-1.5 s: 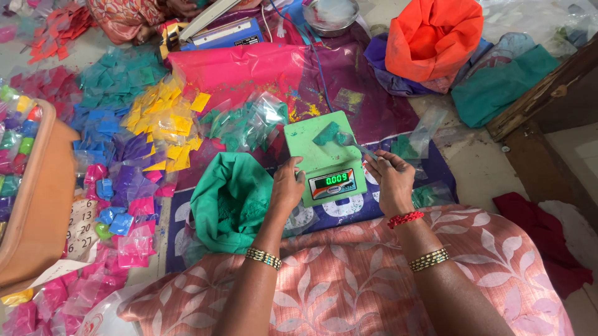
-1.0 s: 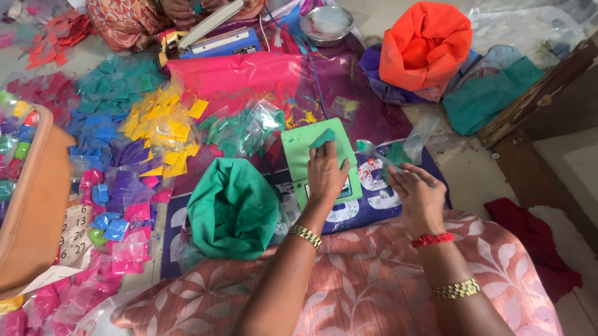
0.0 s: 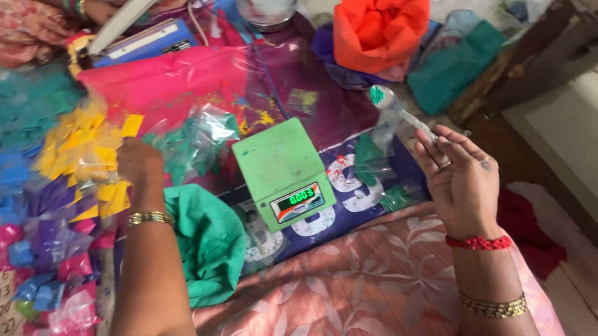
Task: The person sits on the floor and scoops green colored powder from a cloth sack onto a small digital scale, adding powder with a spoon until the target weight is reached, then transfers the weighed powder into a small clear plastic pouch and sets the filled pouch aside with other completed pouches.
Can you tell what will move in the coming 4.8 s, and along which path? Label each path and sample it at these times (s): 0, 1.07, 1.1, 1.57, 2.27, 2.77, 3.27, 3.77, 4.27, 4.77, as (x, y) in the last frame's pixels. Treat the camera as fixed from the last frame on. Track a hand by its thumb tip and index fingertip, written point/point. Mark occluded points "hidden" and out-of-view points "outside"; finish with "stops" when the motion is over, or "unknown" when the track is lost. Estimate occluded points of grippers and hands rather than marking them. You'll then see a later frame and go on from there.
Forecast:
metal spoon: (404, 114) (436, 104) (438, 104) (436, 107) (440, 110) (440, 107) (443, 112) (439, 114) (372, 140) (368, 141)
clear pouch of green powder: hidden hidden hidden hidden hidden hidden hidden (270, 129) (281, 146) (281, 146)
left hand: (141, 147)/(136, 148) (388, 170)/(386, 171) (388, 170)/(386, 171) (390, 174)/(388, 172) (361, 187)/(363, 179) (391, 184)/(388, 182) (368, 179)/(368, 177) (290, 151)/(290, 142) (231, 222)/(226, 212) (176, 243)/(165, 241)
right hand: (445, 141)/(439, 131) (476, 135)/(469, 123) (477, 135)/(470, 123) (478, 138)/(471, 126) (480, 139)/(473, 128) (480, 138)/(474, 127) (482, 139)/(476, 129) (478, 143)/(472, 132) (413, 158)/(406, 148) (242, 243)/(229, 234)

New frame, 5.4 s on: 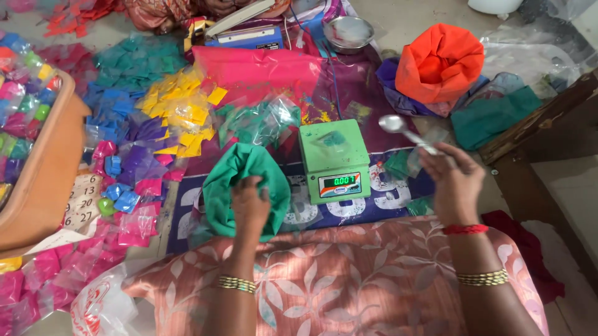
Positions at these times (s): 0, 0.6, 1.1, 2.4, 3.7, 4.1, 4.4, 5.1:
metal spoon: (411, 136) (434, 134) (425, 138) (422, 148) (428, 138) (423, 139) (423, 140) (451, 123)
left hand: (267, 188)/(259, 178) (346, 152)/(341, 130) (337, 147)/(334, 130) (276, 182)/(270, 173) (345, 155)/(336, 134) (343, 156)/(339, 133) (332, 140)/(332, 133) (289, 103)/(288, 100)
right hand: (434, 155)/(431, 147) (467, 151)/(462, 145) (459, 152)/(452, 146) (451, 155)/(447, 153) (461, 150)/(459, 145) (457, 150)/(453, 145) (461, 150)/(457, 146) (490, 141)/(486, 135)

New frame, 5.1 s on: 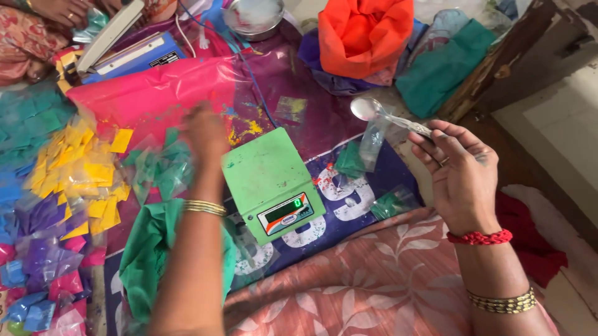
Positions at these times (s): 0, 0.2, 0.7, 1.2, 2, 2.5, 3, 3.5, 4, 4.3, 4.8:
metal spoon: (391, 119) (404, 113) (418, 107) (414, 116) (394, 116) (401, 121) (404, 131) (395, 131) (391, 131) (394, 130) (414, 130)
clear pouch of green powder: (350, 160) (350, 160) (364, 144) (280, 133) (267, 162) (267, 162) (267, 162) (267, 159) (163, 132) hidden hidden
clear pouch of green powder: hidden hidden hidden (372, 159) (350, 149) (356, 205) (316, 233) (281, 257) (281, 257) (281, 257) (277, 244)
left hand: (216, 121)/(214, 116) (344, 136)/(341, 132) (372, 154)/(366, 149) (273, 136)/(274, 130) (361, 159)/(358, 146) (340, 207)/(343, 203) (300, 227)/(286, 212) (271, 167)/(267, 155) (161, 132)/(154, 128) (262, 186)/(258, 181) (268, 242)/(271, 231)
right hand: (440, 134)/(435, 126) (453, 129)/(447, 122) (469, 124)/(462, 116) (460, 129)/(456, 122) (445, 128)/(440, 122) (450, 133)/(445, 127) (451, 140)/(444, 135) (445, 140)/(439, 135) (443, 138)/(437, 134) (443, 137)/(439, 133) (465, 135)/(459, 131)

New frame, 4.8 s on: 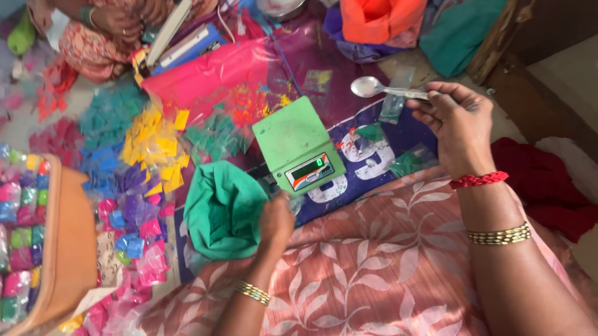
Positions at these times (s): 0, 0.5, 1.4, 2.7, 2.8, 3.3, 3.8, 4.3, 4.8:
metal spoon: (391, 91) (416, 71) (417, 69) (322, 138) (315, 140) (313, 131) (304, 138) (306, 132) (306, 138)
clear pouch of green powder: (291, 203) (278, 132) (281, 135) (283, 132) (282, 132) (282, 133) (285, 129) stops
left hand: (284, 202)/(288, 195) (276, 135)/(277, 126) (393, 142)/(392, 142) (281, 129)/(278, 126) stops
right hand: (436, 90)/(430, 87) (464, 80)/(459, 74) (464, 77)/(460, 73) (344, 132)/(340, 133) (338, 134)/(334, 133) (331, 130)/(328, 129) (327, 135)/(322, 133) (327, 132)/(322, 129) (331, 132)/(328, 134)

